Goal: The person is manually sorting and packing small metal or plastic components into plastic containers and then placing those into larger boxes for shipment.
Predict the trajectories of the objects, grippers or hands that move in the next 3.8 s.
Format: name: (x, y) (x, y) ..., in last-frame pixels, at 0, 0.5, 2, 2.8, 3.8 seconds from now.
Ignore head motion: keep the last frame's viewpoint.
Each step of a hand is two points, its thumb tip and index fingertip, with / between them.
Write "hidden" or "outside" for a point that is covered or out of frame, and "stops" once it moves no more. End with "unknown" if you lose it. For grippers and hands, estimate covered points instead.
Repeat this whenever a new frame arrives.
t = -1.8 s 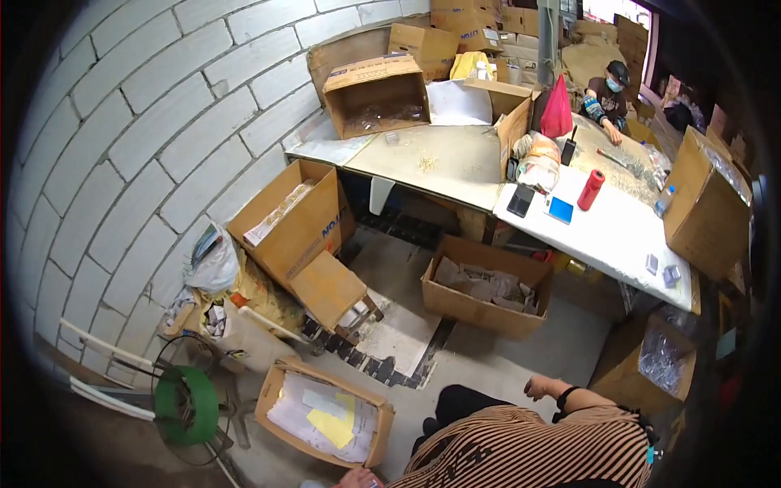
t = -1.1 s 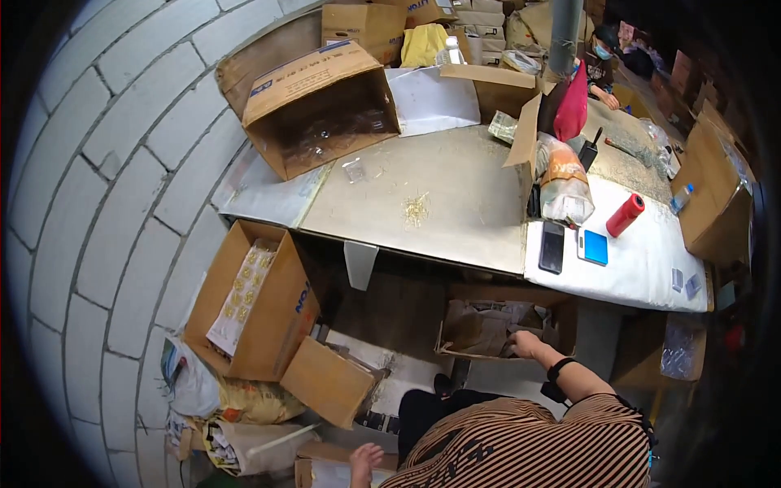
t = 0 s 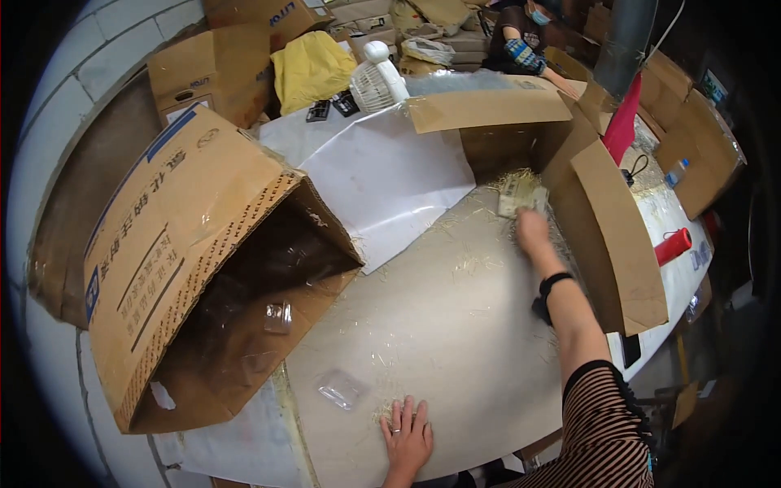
crumpled greenish packet: (522, 201) (485, 343) (471, 336) (503, 198) (503, 198)
clump of gold pins: (517, 183) (460, 311) (402, 368) (385, 373) (423, 368)
left hand: (431, 427)/(424, 405) (422, 422)/(418, 400) (451, 379)/(441, 354) (386, 460)/(375, 447) unknown
right hand: (517, 227)/(518, 215) (500, 364)/(487, 346) (499, 317)/(487, 311) (480, 311)/(477, 312) (449, 360)/(448, 326)

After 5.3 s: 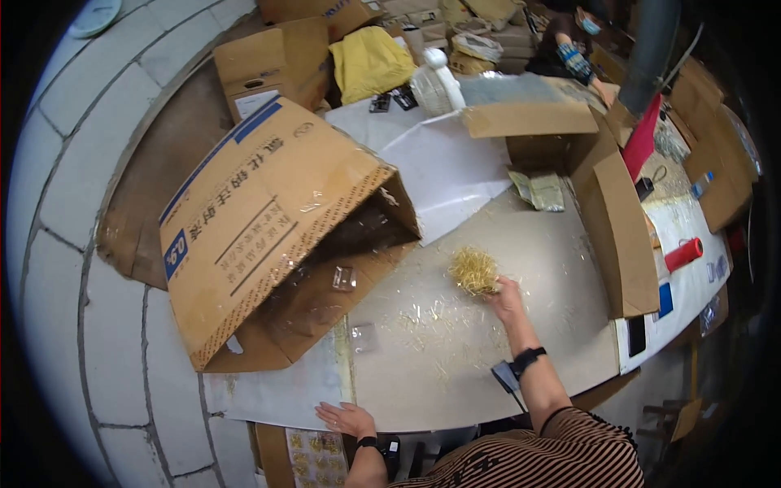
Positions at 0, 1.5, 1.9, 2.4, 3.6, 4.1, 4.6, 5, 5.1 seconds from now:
clump of gold pins: (473, 271) (468, 279) (481, 286) (495, 264) (519, 228) (544, 265) (524, 314) (560, 302) (567, 300)
right hand: (497, 278)/(487, 272) (491, 290)/(482, 283) (505, 280)/(512, 284) (521, 273)/(512, 270) (525, 246)/(512, 237) (555, 274)/(545, 271) (538, 296)/(523, 287) (570, 291)/(562, 289) (582, 287)/(576, 286)

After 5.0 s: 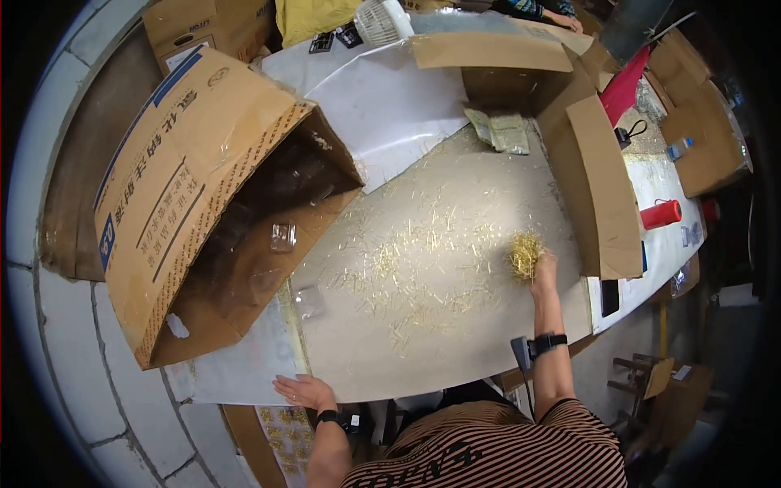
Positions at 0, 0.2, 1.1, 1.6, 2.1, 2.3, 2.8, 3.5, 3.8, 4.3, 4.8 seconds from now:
clear plastic blister tray: (309, 301) (309, 301) (309, 301) (309, 301) (309, 301) (309, 301) (309, 301) (309, 301) (309, 301) (301, 314) (293, 346)
clump of gold pins: (526, 256) (534, 254) (545, 251) (533, 243) (518, 237) (494, 221) (437, 218) (397, 279) (376, 319) (376, 332) (388, 329)
left hand: (297, 377)/(276, 377) (296, 378)/(276, 378) (295, 375)/(275, 376) (293, 376)/(274, 377) (294, 379)/(274, 379) (295, 379)/(275, 380) (304, 375)/(281, 376) (314, 361)/(295, 352) (302, 303)/(295, 302) (297, 313)/(292, 314) (287, 335)/(288, 333)
right hand: (536, 244)/(527, 241) (550, 240)/(543, 239) (553, 235)/(548, 226) (541, 232)/(539, 233) (532, 228)/(526, 228) (509, 213)/(499, 213) (453, 208)/(445, 205) (413, 273)/(407, 275) (394, 311)/(394, 315) (397, 330)/(392, 324) (416, 325)/(406, 309)

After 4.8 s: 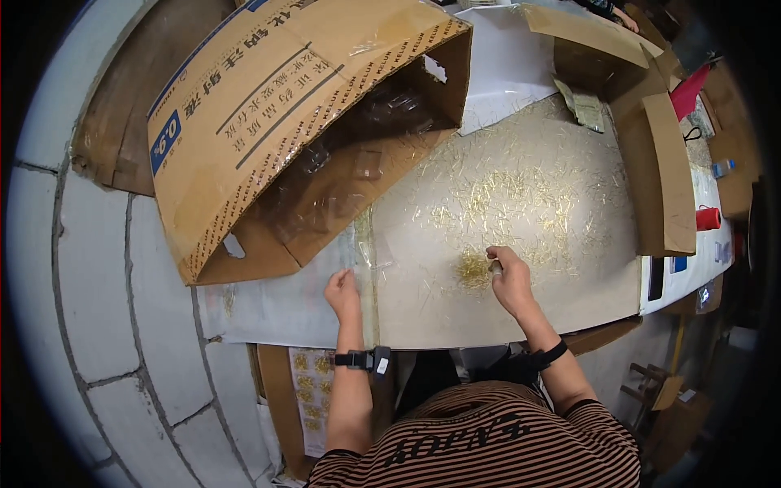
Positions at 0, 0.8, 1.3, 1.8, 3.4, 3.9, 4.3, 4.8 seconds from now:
clear plastic blister tray: (362, 279) (389, 312) (379, 309) (382, 319) (411, 370) (435, 398) (454, 377) (474, 375)
clump of gold pins: (473, 268) (465, 272) (500, 244) (587, 231) hidden hidden hidden hidden
left hand: (352, 271)/(351, 269) (379, 307)/(376, 301) (366, 301)/(373, 295) (370, 307)/(373, 302) (393, 356)/(393, 341) (412, 383)/(424, 377) (444, 359)/(455, 358) (462, 352)/(476, 350)
right hand: (496, 270)/(489, 252) (469, 275)/(473, 261) (530, 231)/(528, 231) (596, 231)/(595, 225) (504, 251)/(488, 231) (535, 338)/(512, 331) (511, 256)/(530, 231) (471, 313)/(476, 287)

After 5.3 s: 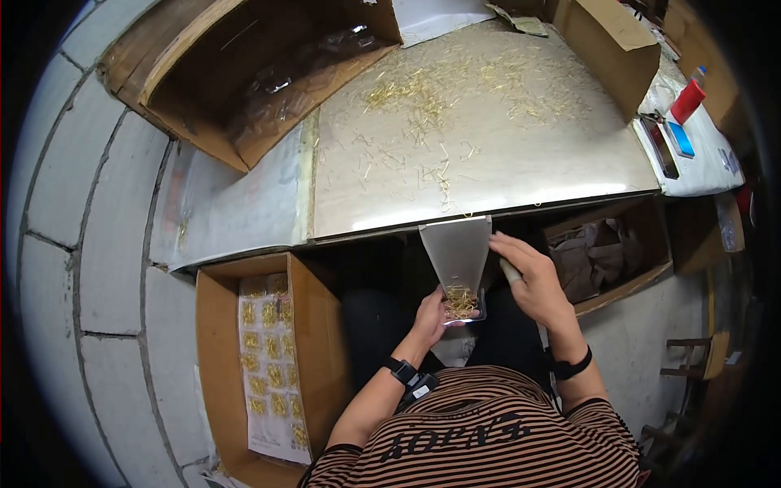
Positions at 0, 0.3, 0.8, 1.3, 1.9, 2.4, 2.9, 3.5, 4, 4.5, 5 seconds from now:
clear plastic blister tray: (463, 306) (457, 312) (456, 312) (459, 311) (458, 309) (461, 310) (462, 310) (443, 329) (433, 319) (417, 314) (420, 316)
left hand: (442, 284)/(464, 283) (437, 288)/(458, 288) (441, 296)/(452, 292) (446, 295)/(454, 291) (439, 290)/(453, 291) (439, 289)/(456, 288) (443, 287)/(464, 290) (435, 298)/(450, 302) (416, 297)/(434, 293) (402, 298)/(414, 292) (413, 314)/(415, 304)
right hand: (506, 263)/(497, 244) (507, 251)/(496, 231) (447, 182)/(442, 161) (431, 173)/(439, 139) (517, 173)/(532, 149) (422, 212)/(421, 182) (512, 304)/(497, 287) (465, 340)/(444, 320) (446, 337)/(434, 306) (433, 335)/(411, 316) (364, 183)/(356, 152)

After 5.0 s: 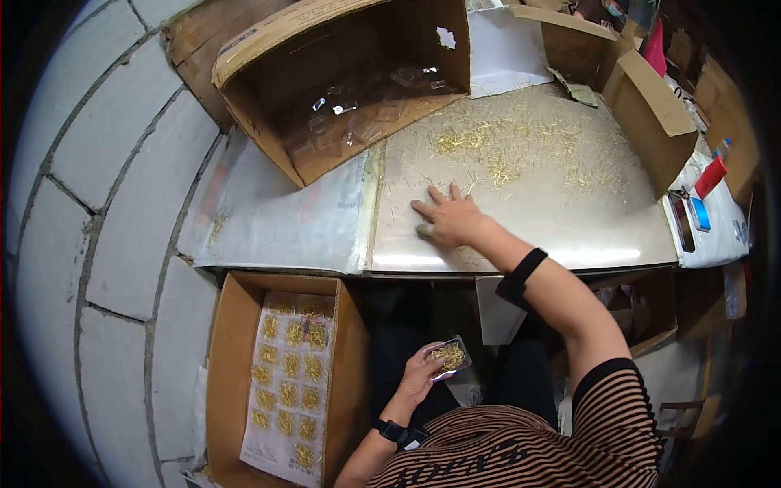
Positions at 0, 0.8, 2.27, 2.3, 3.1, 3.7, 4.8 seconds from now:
clear plastic blister tray: (448, 357) (472, 356) (479, 360) (477, 359) (292, 382) (283, 450) hidden
left hand: (441, 355)/(444, 345) (456, 336)/(472, 340) (470, 342)/(481, 342) (469, 341)/(480, 340) (285, 399)/(281, 367) (264, 446)/(272, 441) (339, 214)/(337, 221)
right hand: (422, 224)/(417, 193) (481, 239)/(473, 219) (496, 381)/(487, 353) (493, 382)/(485, 353) (437, 368)/(395, 355) (390, 371)/(356, 362) (500, 183)/(495, 168)

